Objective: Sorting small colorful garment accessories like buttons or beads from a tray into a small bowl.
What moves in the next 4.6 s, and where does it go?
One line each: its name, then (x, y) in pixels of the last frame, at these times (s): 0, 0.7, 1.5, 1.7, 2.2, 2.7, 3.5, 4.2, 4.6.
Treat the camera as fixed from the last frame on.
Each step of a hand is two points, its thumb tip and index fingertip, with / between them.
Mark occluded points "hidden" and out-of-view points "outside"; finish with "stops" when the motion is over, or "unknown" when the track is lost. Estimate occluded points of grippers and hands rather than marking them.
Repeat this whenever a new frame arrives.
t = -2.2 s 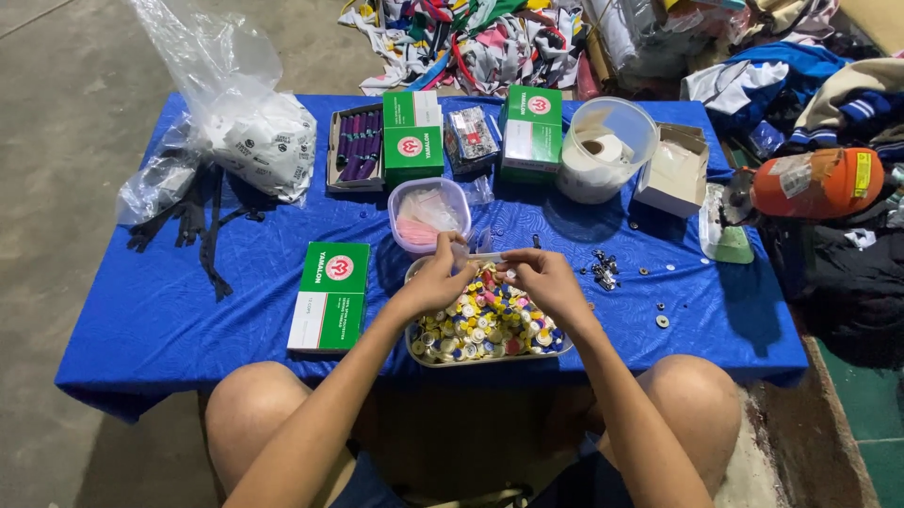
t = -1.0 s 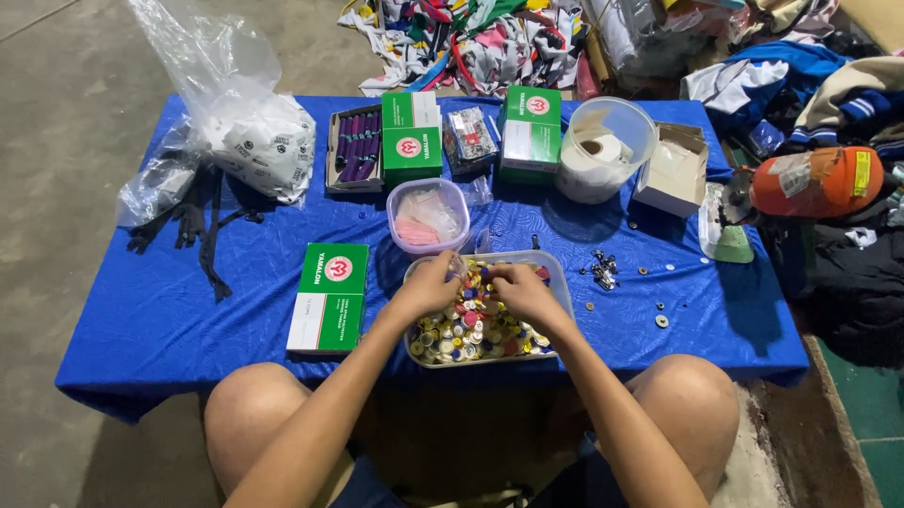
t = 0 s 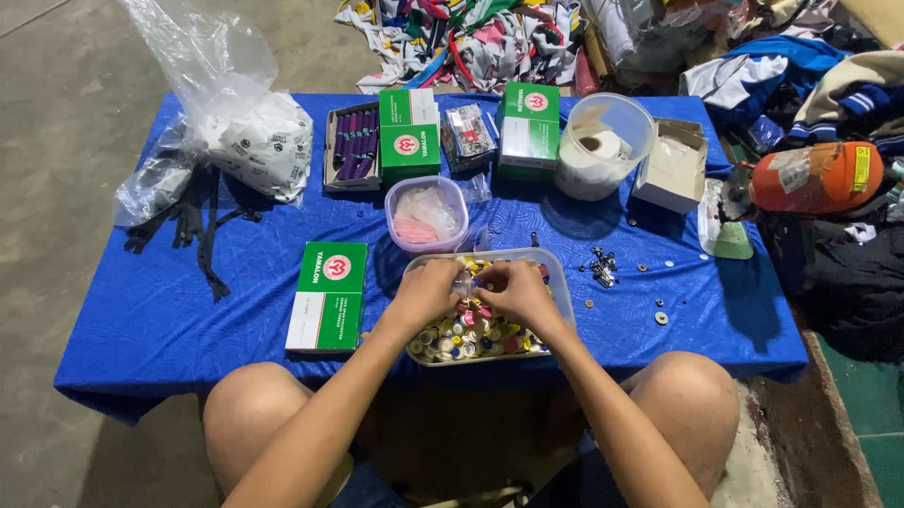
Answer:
small clear plastic zip bag: (463, 285) (464, 266) (463, 275) (462, 275) (464, 279) (467, 277) (464, 279) (475, 272) (476, 267)
left hand: (457, 296)/(459, 273) (472, 278)/(472, 271) (479, 267)/(476, 264) (476, 270)/(472, 262) (474, 269)/(468, 260) (480, 258)/(476, 258) (483, 267)/(483, 259) (486, 279)/(495, 260) (492, 271)/(506, 244)
right hand: (475, 295)/(472, 280) (481, 272)/(477, 254) (488, 270)/(478, 251) (488, 267)/(480, 253) (490, 271)/(483, 256) (496, 259)/(487, 248) (502, 260)/(485, 243) (508, 248)/(484, 261) (502, 255)/(489, 265)

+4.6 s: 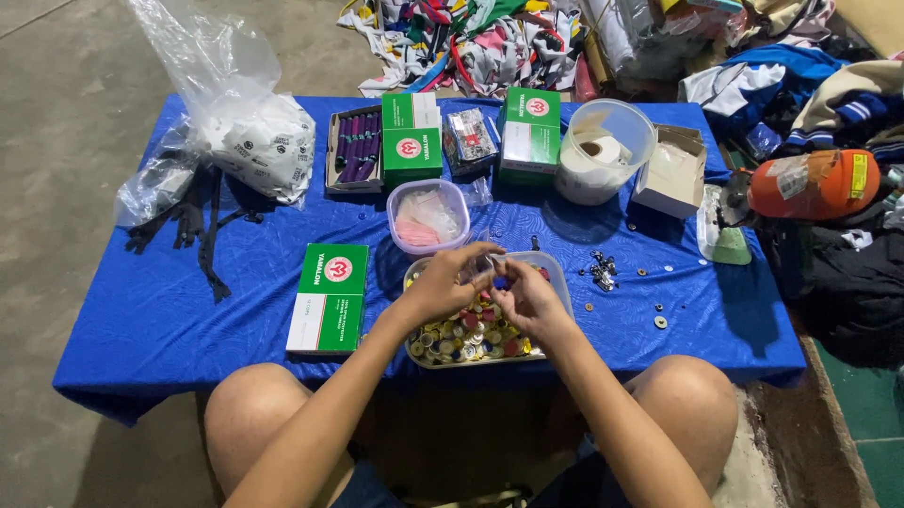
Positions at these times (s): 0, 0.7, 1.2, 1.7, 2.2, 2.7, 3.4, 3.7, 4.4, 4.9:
small clear plastic zip bag: (479, 270) (474, 270) (474, 274) (472, 264) (459, 256) (467, 286) (466, 285) (463, 273) (466, 280) (476, 298)
left hand: (495, 274)/(509, 247) (481, 295)/(475, 290) (487, 294)/(476, 291) (487, 273)/(492, 241) (476, 248)/(468, 253) (473, 293)/(470, 278) (475, 293)/(474, 285) (485, 284)/(486, 283) (473, 284)/(475, 275) (474, 306)/(481, 294)
right hand: (505, 258)/(491, 268) (496, 260)/(464, 245) (489, 277)/(477, 222) (519, 248)/(495, 237) (498, 333)/(500, 327) (515, 315)/(511, 309) (485, 298)/(483, 293) (483, 294)/(483, 284) (499, 309)/(491, 305) (494, 325)/(496, 314)

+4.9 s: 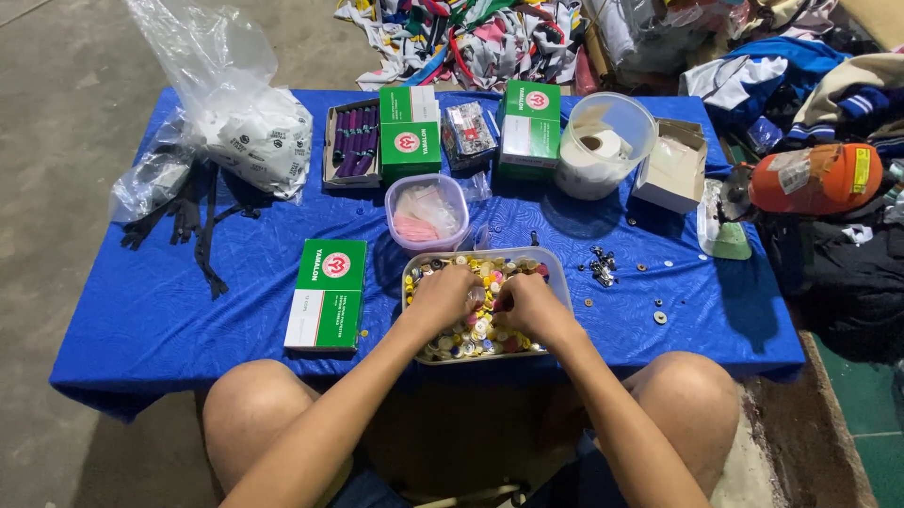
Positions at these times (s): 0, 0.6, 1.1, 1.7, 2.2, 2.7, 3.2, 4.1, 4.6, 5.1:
small clear plastic zip bag: (475, 294) (463, 279) (466, 283) (457, 263) (458, 266) (457, 264) (463, 266) stops
blue button: hidden hidden hidden (486, 276) (479, 267) (478, 266) (481, 258) (497, 251) (485, 255) (473, 260)
left hand: (473, 301)/(480, 290) (472, 287)/(472, 271) (475, 297)/(474, 281) (479, 272)/(478, 265) (480, 274)/(480, 262) (483, 275)/(481, 266) (483, 265)/(482, 256) (491, 286)/(481, 273) (481, 287)/(484, 265) (477, 285)/(484, 258)
right hand: (493, 320)/(495, 310) (508, 301)/(502, 298) (497, 314)/(496, 309) (490, 274)/(481, 265) (488, 279)/(483, 263) (488, 271)/(492, 262) (489, 269)/(478, 259) (506, 263)/(491, 241) (488, 273)/(470, 254) (482, 270)/(470, 250)

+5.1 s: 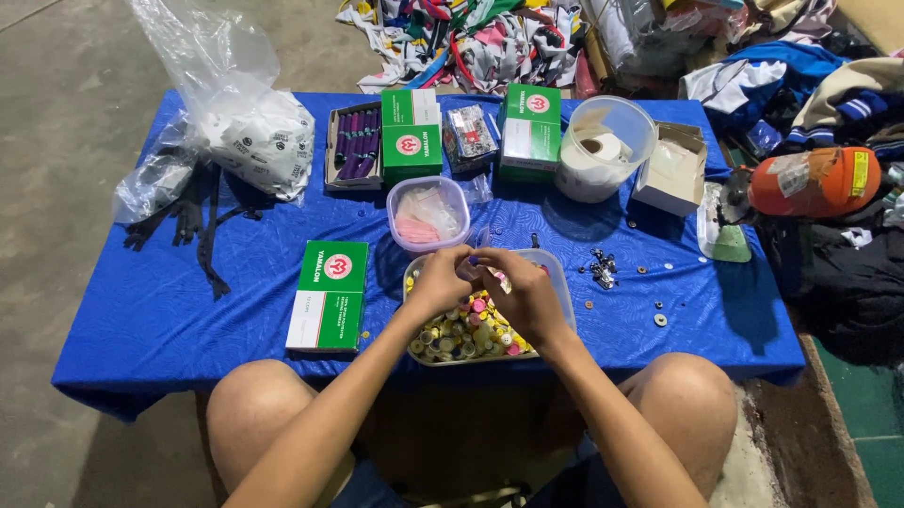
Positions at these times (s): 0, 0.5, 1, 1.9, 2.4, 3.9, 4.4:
left hand: (477, 286)/(484, 260) (488, 280)/(492, 252) (486, 278)/(497, 266) (473, 296)/(470, 297) (483, 282)/(475, 286) (463, 283)/(470, 276) (486, 268)/(483, 264)
right hand: (483, 272)/(471, 251) (483, 272)/(475, 259) (490, 260)/(486, 245) (498, 297)/(498, 305) (496, 292)/(477, 283) (482, 289)/(479, 269) (494, 254)/(495, 246)

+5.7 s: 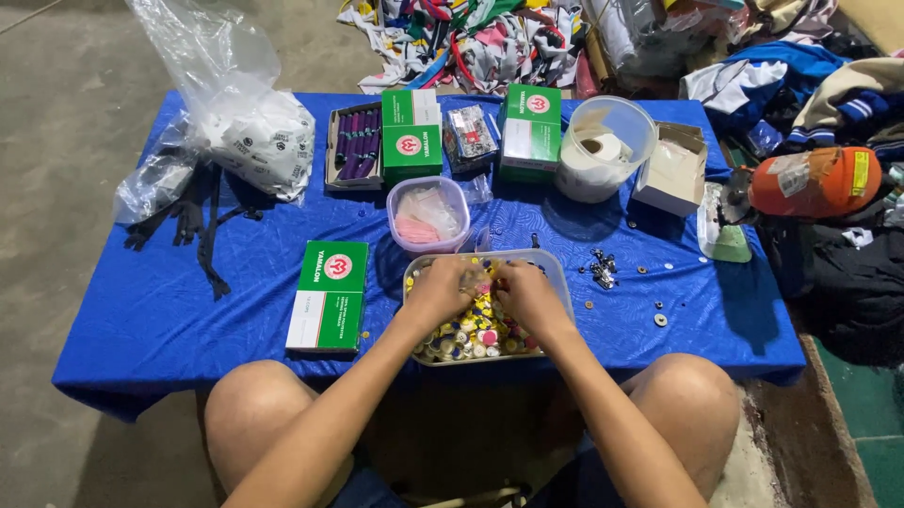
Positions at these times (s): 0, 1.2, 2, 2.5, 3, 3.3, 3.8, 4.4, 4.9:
small clear plastic zip bag: (469, 279) (462, 258) (472, 257) (475, 266) (456, 263) (455, 263) (472, 267) (430, 247) (421, 247)
left hand: (475, 290)/(480, 275) (482, 269)/(475, 266) (493, 270)/(478, 245) (489, 282)/(475, 253) (469, 273)/(461, 265) (469, 276)/(457, 264) (482, 277)/(478, 274) (439, 199)/(453, 216) (416, 219)/(428, 214)
right hand: (502, 292)/(497, 282) (495, 273)/(493, 248) (499, 262)/(497, 248) (486, 261)/(484, 254) (476, 272)/(480, 263) (484, 271)/(479, 260) (489, 259)/(491, 243) (451, 302)/(440, 292) (427, 311)/(415, 310)

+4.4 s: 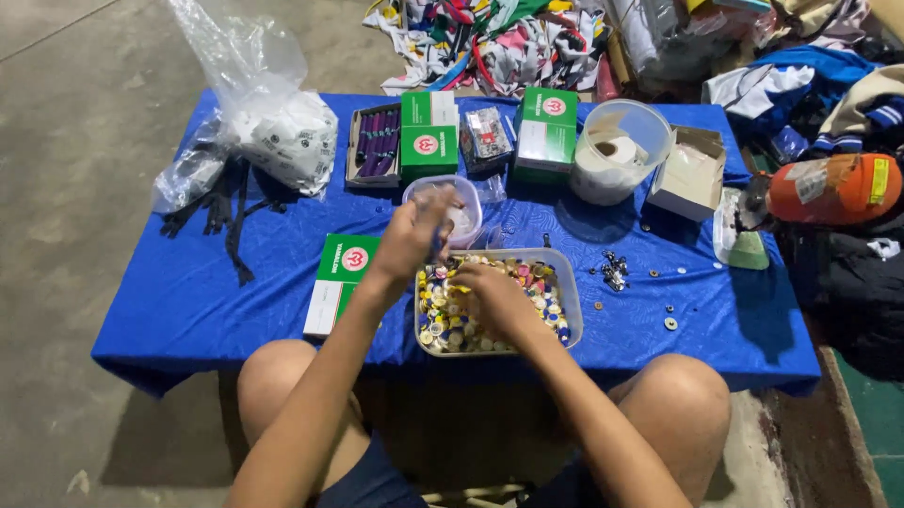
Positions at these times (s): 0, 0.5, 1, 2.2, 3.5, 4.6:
small clear plastic zip bag: (439, 237) (431, 237) (423, 251) (476, 262) (417, 240) (420, 235)
left hand: (450, 191)/(463, 208) (427, 209)/(439, 206) (413, 217)/(432, 206) (489, 285)/(484, 238) (390, 212)/(400, 210) (415, 216)/(419, 209)
right hand: (459, 293)/(448, 283) (436, 302)/(424, 300) (417, 322)/(418, 321) (502, 258)/(500, 242) (477, 306)/(470, 298) (443, 339)/(446, 327)

